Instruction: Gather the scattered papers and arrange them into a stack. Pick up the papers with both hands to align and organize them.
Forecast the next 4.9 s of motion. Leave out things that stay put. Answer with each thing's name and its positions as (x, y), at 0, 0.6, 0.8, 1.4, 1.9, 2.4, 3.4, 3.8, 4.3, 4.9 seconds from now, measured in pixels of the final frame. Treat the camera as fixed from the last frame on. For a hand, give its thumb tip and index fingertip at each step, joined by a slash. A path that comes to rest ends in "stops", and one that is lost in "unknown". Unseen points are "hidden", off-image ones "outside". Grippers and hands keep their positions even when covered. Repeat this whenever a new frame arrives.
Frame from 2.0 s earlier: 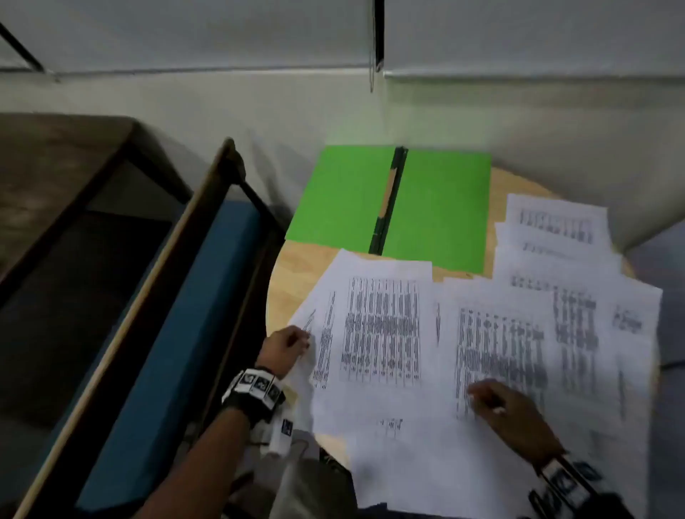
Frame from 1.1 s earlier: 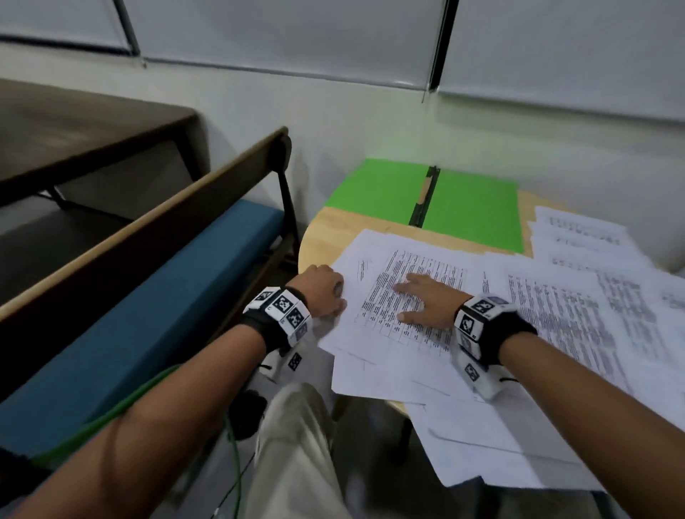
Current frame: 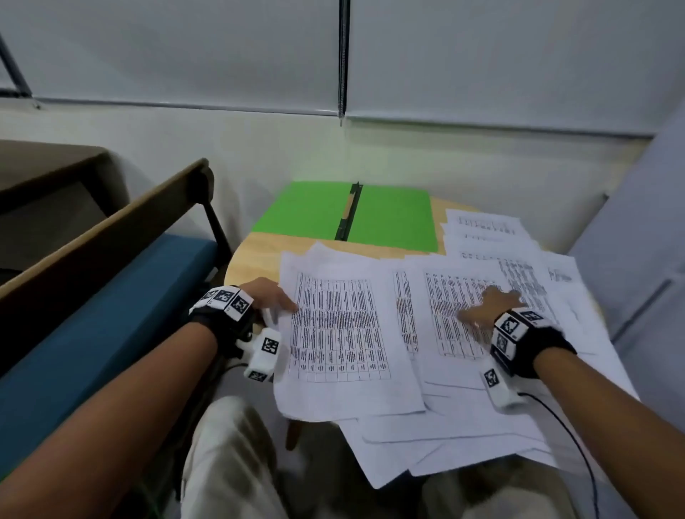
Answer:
printed white papers: (340, 326) (354, 295) (396, 309) (367, 302) (370, 315) (399, 288) (394, 313) (368, 292) (346, 152) (409, 151)
left hand: (285, 315)/(290, 302) (320, 286)/(313, 276) (339, 300)/(326, 298) (328, 295)/(327, 281) (328, 301)/(322, 294) (326, 299)/(322, 294) (327, 281)/(320, 284) (329, 267)/(324, 251) (293, 136)/(284, 123) (352, 149)/(345, 127)
right hand: (454, 316)/(491, 292) (454, 308)/(485, 291) (442, 306)/(456, 290) (494, 314)/(557, 301) (518, 253)/(535, 239) (483, 253)/(489, 252) (442, 317)/(452, 307) (426, 317)/(434, 313) (450, 248)/(465, 230) (467, 185)/(513, 155)

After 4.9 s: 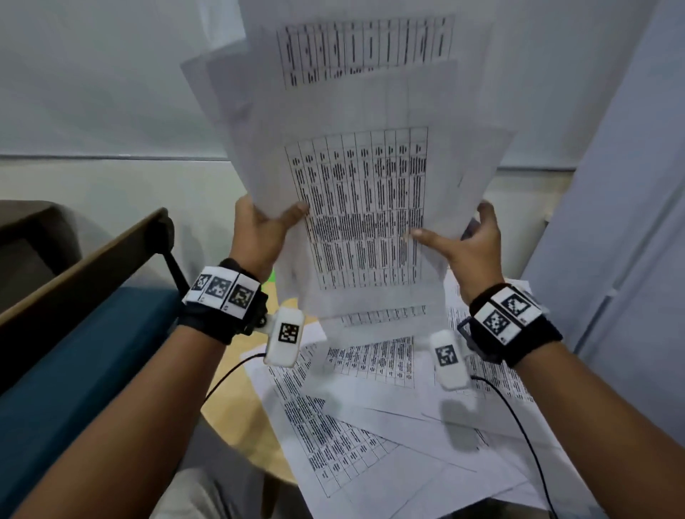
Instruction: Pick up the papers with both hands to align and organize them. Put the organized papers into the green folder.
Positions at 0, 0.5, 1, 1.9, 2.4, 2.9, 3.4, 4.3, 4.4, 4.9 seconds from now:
printed white papers: (359, 203) (357, 219) (366, 234) (375, 262) (378, 270) (369, 270) (313, 329) (328, 347) (330, 346) (319, 344)
left hand: (305, 204)/(296, 184) (315, 249)/(308, 219) (322, 233)/(318, 212) (344, 248)/(338, 227) (338, 278)/(331, 264) (337, 287)/(335, 291) (274, 332)/(270, 333) (290, 346)/(283, 346) stops
right hand: (414, 232)/(453, 202) (421, 262)/(430, 240) (408, 249)/(421, 224) (395, 248)/(422, 226) (398, 275)/(410, 255) (383, 310)/(409, 288) (484, 349)/(532, 347) (500, 285)/(504, 271) (506, 247)/(511, 231) (447, 272)/(455, 256)

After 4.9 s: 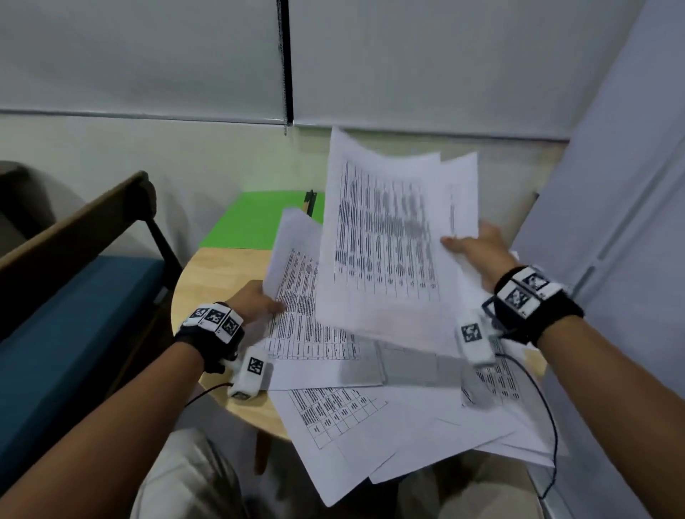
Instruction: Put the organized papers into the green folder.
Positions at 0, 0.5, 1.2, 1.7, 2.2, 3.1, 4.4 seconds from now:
printed white papers: (310, 310) (333, 322) (316, 318) (315, 326) (340, 318) (271, 325) (316, 331)
left hand: (283, 310)/(276, 307) (309, 307)/(302, 303) (285, 320)/(284, 307) (284, 318)/(283, 307) (277, 285)/(273, 300) (228, 325)/(228, 313) (284, 311)/(278, 309)
right hand: (441, 237)/(449, 222) (368, 309)/(386, 276) (408, 304)/(456, 287) (456, 208)/(475, 180) (389, 298)/(392, 272) (362, 360)/(407, 294) (358, 311)/(367, 282)

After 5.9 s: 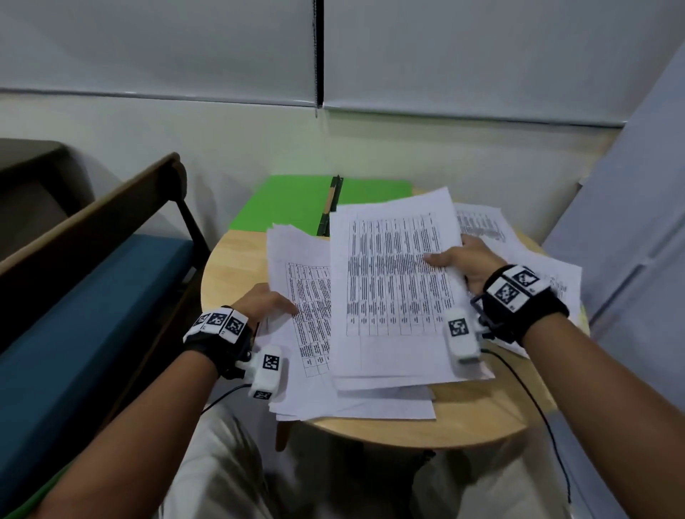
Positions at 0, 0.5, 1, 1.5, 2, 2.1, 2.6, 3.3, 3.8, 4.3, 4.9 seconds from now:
printed white papers: (342, 321) (342, 321) (371, 295) (378, 298) (379, 297) (377, 296) (370, 300) (347, 319) (364, 139) (354, 208) (350, 207)
left hand: (296, 315)/(297, 306) (309, 311)/(301, 299) (328, 289)/(335, 272) (337, 288)/(342, 278) (340, 287)/(340, 280) (340, 288)/(340, 280) (332, 289)/(328, 283) (307, 304)/(305, 288) (310, 165)/(305, 138) (319, 194)/(305, 167) (276, 75)/(274, 125)
right hand: (416, 258)/(430, 246) (374, 299)/(376, 272) (534, 316)/(579, 322) (542, 250)/(546, 253) (491, 269)/(524, 252) (502, 269)/(530, 254) (512, 144)/(518, 134) (379, 309)/(392, 308) (402, 164)/(424, 138) (377, 214)/(394, 193) (359, 232)/(374, 214)

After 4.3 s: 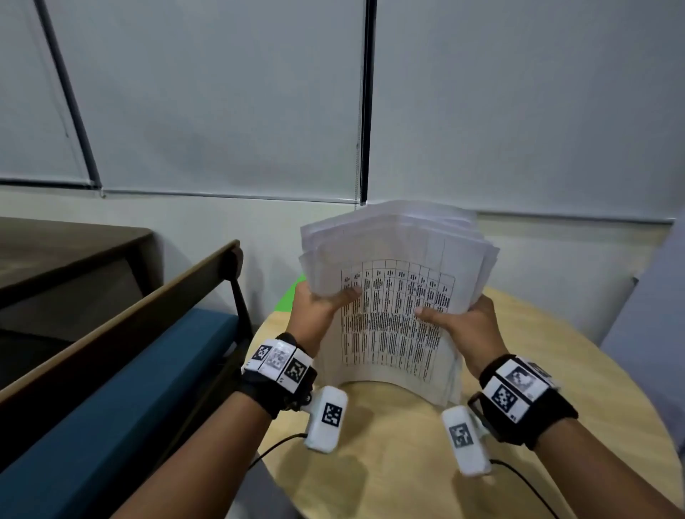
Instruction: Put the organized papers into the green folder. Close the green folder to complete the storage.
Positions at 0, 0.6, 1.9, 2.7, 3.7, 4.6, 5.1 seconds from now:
printed white papers: (394, 305) (390, 305) (410, 324) (408, 357) (411, 285) (405, 321) (424, 257)
left hand: (362, 291)/(351, 268) (334, 204)/(329, 239) (334, 307)/(327, 288) (321, 280)/(300, 321) (340, 269)/(296, 236) (364, 383)/(348, 377) (378, 318)/(375, 307)
right hand: (416, 312)/(432, 292) (399, 328)/(413, 308) (478, 314)/(486, 298) (485, 307)/(484, 314) (435, 276)/(456, 275) (410, 410)/(430, 386) (447, 339)/(448, 326)

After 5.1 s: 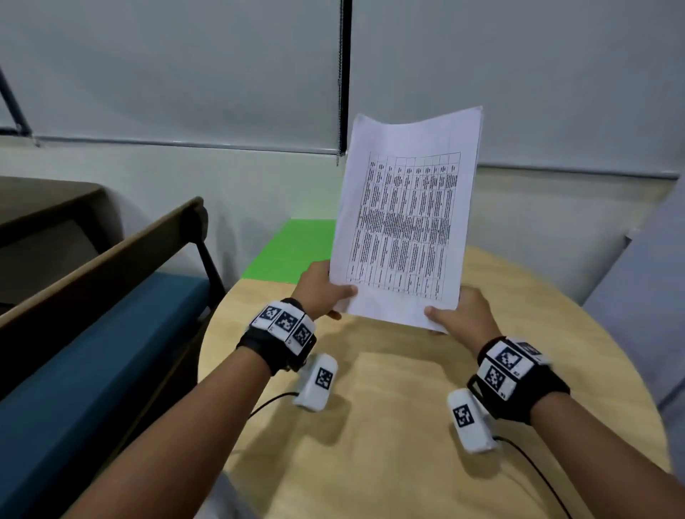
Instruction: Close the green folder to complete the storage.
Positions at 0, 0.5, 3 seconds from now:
printed white papers: (407, 219) (401, 225) (430, 214)
left hand: (353, 289)/(350, 276) (379, 274)/(365, 277) unknown
right hand: (431, 312)/(432, 297) (428, 286)/(434, 285) unknown

